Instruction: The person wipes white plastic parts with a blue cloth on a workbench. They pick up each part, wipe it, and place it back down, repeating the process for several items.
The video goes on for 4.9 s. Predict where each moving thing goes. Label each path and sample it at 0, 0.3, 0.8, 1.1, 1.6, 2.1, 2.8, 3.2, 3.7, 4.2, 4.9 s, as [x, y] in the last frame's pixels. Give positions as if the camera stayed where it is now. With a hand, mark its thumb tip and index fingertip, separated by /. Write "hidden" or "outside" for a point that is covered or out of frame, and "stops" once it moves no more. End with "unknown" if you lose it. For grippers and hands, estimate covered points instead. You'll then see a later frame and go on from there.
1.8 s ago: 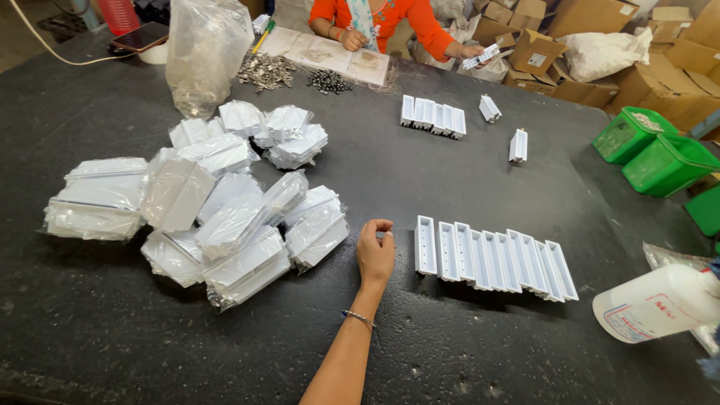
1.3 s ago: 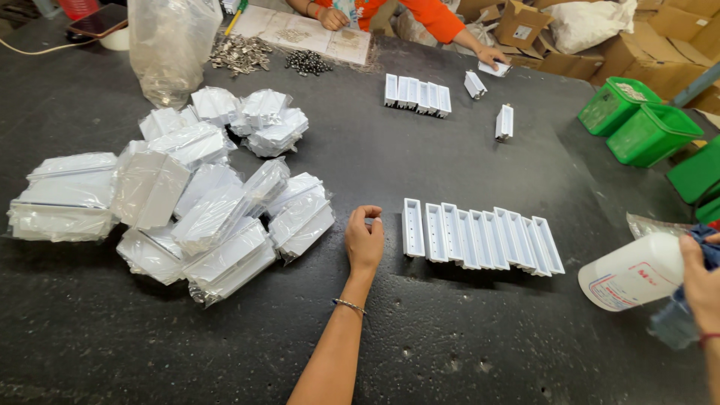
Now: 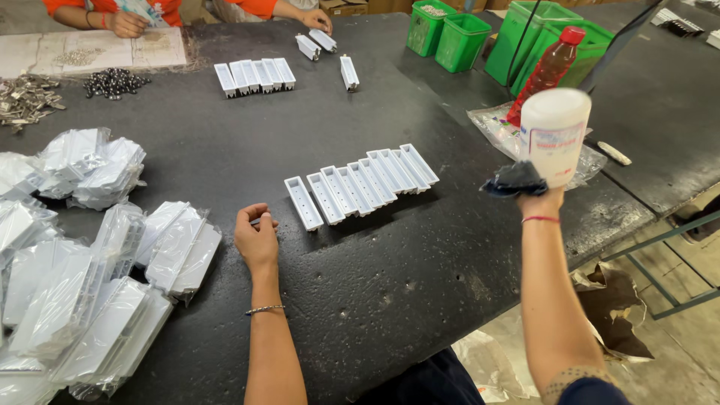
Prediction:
white plastic bottle: [554, 137] [529, 125] [482, 162] [459, 149] stops
blue cloth: [515, 180] [537, 166] [525, 188] [429, 177] [338, 222] [336, 200] [350, 192] [315, 212] [285, 242] [293, 228] [314, 209]
white rectangular plastic part: [303, 202] [303, 202] [303, 202] [303, 206] [282, 204] [317, 219] [327, 220] [312, 222] [273, 215] [256, 217] [311, 217]
left hand: [265, 212]/[266, 205] [267, 212]/[266, 206] [292, 202]/[286, 209] [299, 209]/[294, 216] [265, 193]/[274, 189] [305, 194]/[315, 185] [315, 195]/[326, 187] [295, 197]/[302, 187] [250, 204]/[261, 190] [227, 207]/[239, 192] [291, 195]/[298, 182]
right hand: [576, 142]/[548, 127] [600, 93]/[607, 98] [515, 110]/[527, 109] [444, 129]/[439, 134] [340, 186]/[331, 183] [331, 190]/[331, 170] [347, 180]/[347, 165] [318, 219]/[306, 202] [305, 255]/[281, 241] [307, 241]/[287, 225] [321, 221]/[307, 201]

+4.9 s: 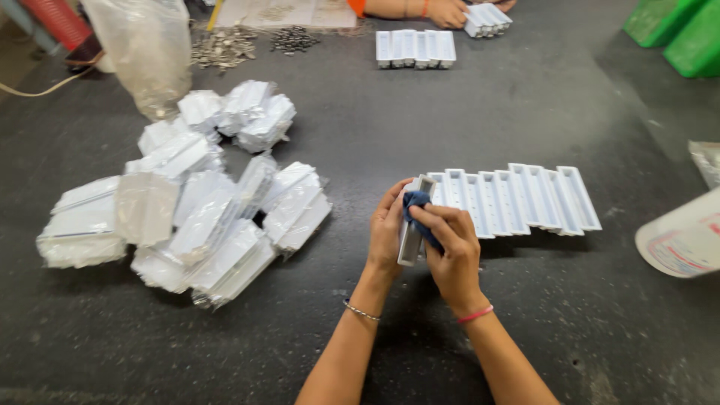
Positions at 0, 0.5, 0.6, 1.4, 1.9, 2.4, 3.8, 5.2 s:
blue cloth: [420, 217] [454, 211] [427, 226] [422, 237] [462, 250] [444, 223] [435, 211] [523, 215]
white rectangular plastic part: [414, 222] [427, 228] [407, 215] [409, 216] [376, 203] [413, 222] [428, 230] [380, 198]
left hand: [401, 192]/[413, 179] [416, 197]/[426, 185] [394, 193]/[404, 180] [398, 190]/[408, 179] [368, 182]/[389, 186] [407, 194]/[434, 196] [407, 194]/[432, 203] [353, 189]/[364, 184]
right hand: [423, 231]/[414, 208] [443, 210]/[448, 190] [420, 228]/[418, 206] [419, 236]/[408, 217] [449, 222]/[439, 210] [437, 212]/[438, 186] [435, 214]/[431, 186] [549, 177]/[551, 166]

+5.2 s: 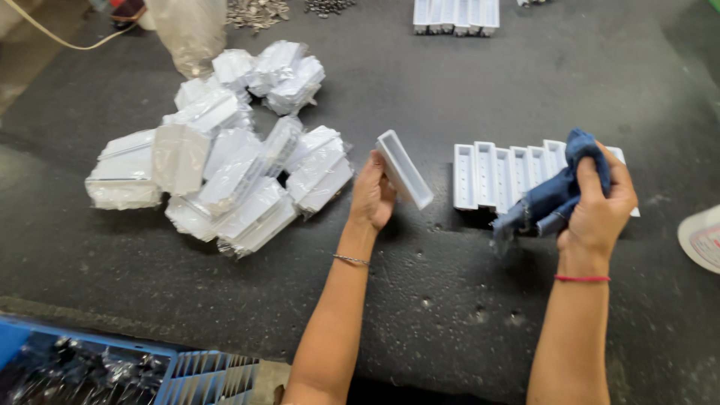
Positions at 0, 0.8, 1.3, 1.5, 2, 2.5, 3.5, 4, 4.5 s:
blue cloth: [551, 194] [569, 199] [546, 202] [507, 206] [452, 212] [422, 212] [423, 207] [429, 258] [431, 202]
white rectangular plastic part: [404, 170] [390, 133] [411, 80] stops
white rectangular plastic part: [464, 177] [464, 177] [473, 184] [438, 189] [399, 204] [388, 201] stops
left hand: [376, 156]/[388, 152] [405, 156]/[390, 148] [452, 172]/[440, 175] [419, 179]/[415, 181] [412, 222]/[396, 188] [407, 224]/[402, 189] [407, 223]/[403, 190] [409, 217]/[406, 192] [402, 222]/[403, 192]
right hand: [585, 154]/[588, 142] [618, 158]/[622, 149] [591, 162]/[595, 151] [526, 164]/[526, 151] [444, 187]/[451, 166] [423, 214]/[415, 195] [425, 210]/[418, 188] [418, 240]/[407, 224] [431, 213]/[423, 187]

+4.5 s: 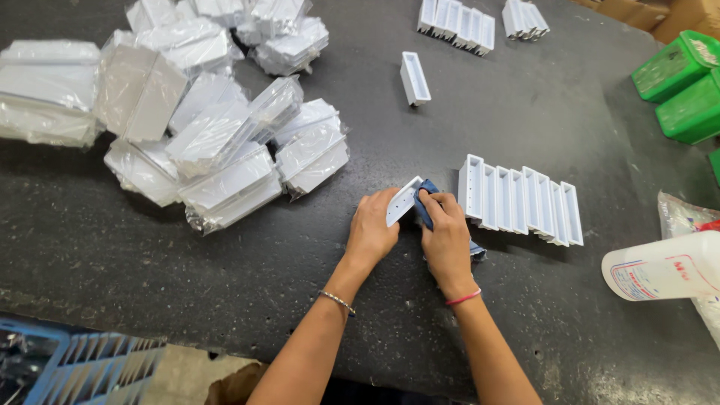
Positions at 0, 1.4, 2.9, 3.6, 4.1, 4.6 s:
blue cloth: [428, 206] [445, 309] [415, 209] hidden hidden hidden
white rectangular plastic part: [403, 201] [405, 205] [403, 217] [413, 186] [420, 167] [415, 139]
left hand: [389, 220]/[396, 190] [388, 217]/[399, 196] [397, 194]/[392, 178] unknown
right hand: [425, 216]/[423, 190] [437, 276]/[426, 255] [417, 212]/[411, 190] [375, 162]/[370, 145] [383, 176]/[379, 160] [368, 158]/[365, 143]

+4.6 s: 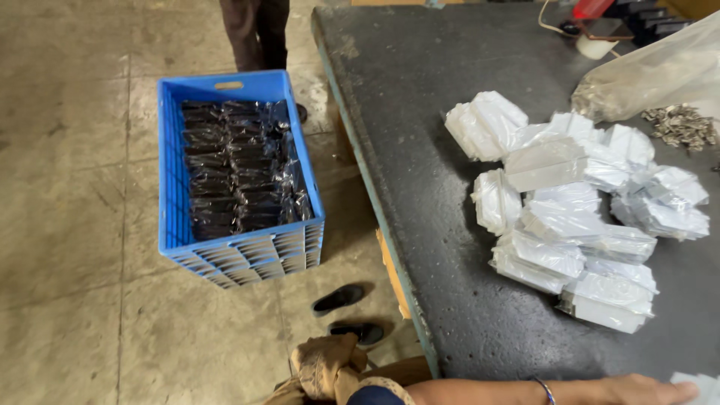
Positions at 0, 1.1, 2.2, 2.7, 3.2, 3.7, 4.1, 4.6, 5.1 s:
white rectangular plastic part: [698, 389] [618, 369] outside outside [632, 404] outside outside outside outside
left hand: [701, 389]/[676, 387] [627, 341]/[622, 362] [656, 391]/[677, 396] [654, 384]/[678, 390] [643, 369]/[670, 379] [657, 403]/outside [657, 395]/outside [660, 385]/[680, 384] [657, 395]/outside
right hand: [610, 343]/[618, 330] outside outside outside outside outside outside outside outside

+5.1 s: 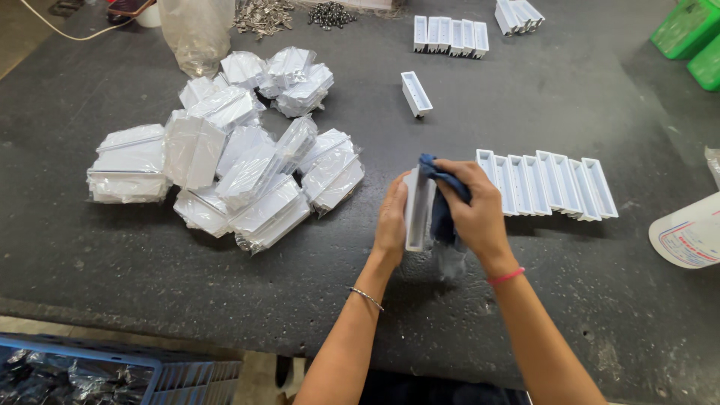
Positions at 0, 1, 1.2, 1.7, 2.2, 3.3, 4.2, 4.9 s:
blue cloth: [444, 211] [469, 309] [475, 270] [412, 191] [458, 309] [435, 205] [465, 278] [427, 237]
white rectangular plastic part: [419, 209] [403, 201] [406, 201] [403, 193] [397, 195] [408, 209] [406, 217] [411, 222]
left hand: [401, 185]/[417, 171] [386, 181]/[413, 182] [380, 179]/[412, 172] [398, 185]/[413, 171] [369, 181]/[383, 165] [395, 179]/[419, 160] [390, 181]/[408, 166] [384, 184]/[408, 188]
right hand: [441, 182]/[438, 162] [441, 289]/[426, 275] [459, 238]/[449, 217] [409, 191]/[413, 165] [445, 272]/[439, 249] [434, 193]/[432, 163] [457, 256]/[443, 232] [431, 243]/[421, 223]

